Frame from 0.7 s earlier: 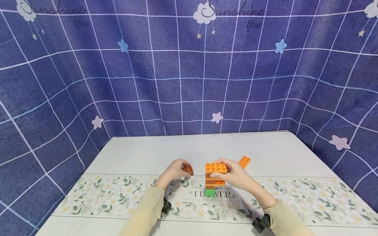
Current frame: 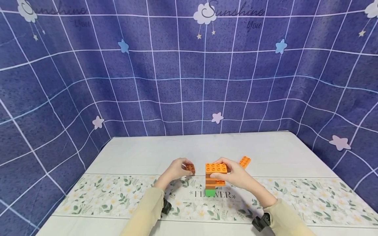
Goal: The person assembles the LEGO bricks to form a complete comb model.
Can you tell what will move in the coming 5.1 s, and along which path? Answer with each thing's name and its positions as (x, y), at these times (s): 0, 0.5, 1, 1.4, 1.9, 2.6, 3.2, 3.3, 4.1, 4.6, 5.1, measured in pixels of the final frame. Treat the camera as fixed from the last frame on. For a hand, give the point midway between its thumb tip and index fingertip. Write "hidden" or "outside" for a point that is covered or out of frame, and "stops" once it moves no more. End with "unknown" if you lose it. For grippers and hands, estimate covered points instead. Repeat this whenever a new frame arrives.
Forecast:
small brown square brick: (190, 169) (194, 168) (196, 163) (197, 158) (200, 155) (206, 157) (208, 161) (209, 161) stops
left hand: (189, 169) (191, 168) (194, 163) (194, 157) (197, 153) (202, 155) (205, 160) (206, 161) (209, 163) stops

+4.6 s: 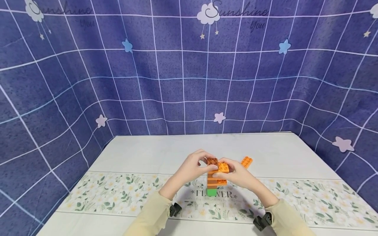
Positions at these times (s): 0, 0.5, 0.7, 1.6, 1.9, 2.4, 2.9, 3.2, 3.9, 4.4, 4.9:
right hand: (210, 170) (210, 170) (210, 171) (210, 171) (209, 171) (211, 169) (219, 165) (226, 160) (230, 155) stops

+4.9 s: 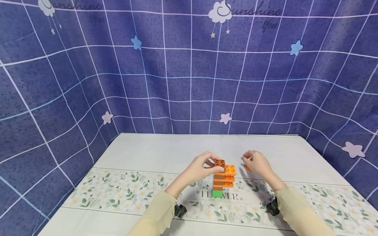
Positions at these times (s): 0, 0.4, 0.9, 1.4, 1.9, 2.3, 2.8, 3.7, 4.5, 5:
flat orange LEGO plate: (249, 167) (249, 167) (250, 164) (249, 165) (249, 167) (247, 167) (246, 161) (241, 156) (233, 158) (228, 162)
right hand: (239, 158) (240, 160) (242, 167) (244, 166) (244, 169) (243, 169) (239, 161) (232, 153) (223, 155) (218, 160)

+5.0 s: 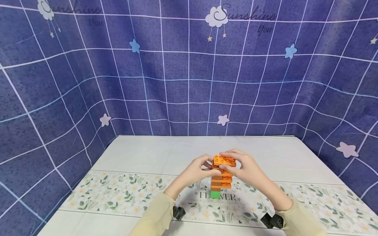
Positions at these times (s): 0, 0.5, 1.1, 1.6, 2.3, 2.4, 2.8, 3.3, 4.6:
small brown square brick: (217, 168) hidden hidden hidden hidden hidden hidden hidden (216, 158)
flat orange LEGO plate: (224, 161) (224, 163) (223, 163) (224, 163) (224, 163) (225, 164) (225, 163) (223, 162) (222, 152)
left hand: (215, 168) (216, 168) (216, 168) (216, 168) (216, 169) (216, 168) (216, 169) (214, 169) (211, 158)
right hand: (216, 160) (215, 163) (214, 164) (214, 164) (215, 165) (216, 164) (220, 161) (224, 165) (224, 153)

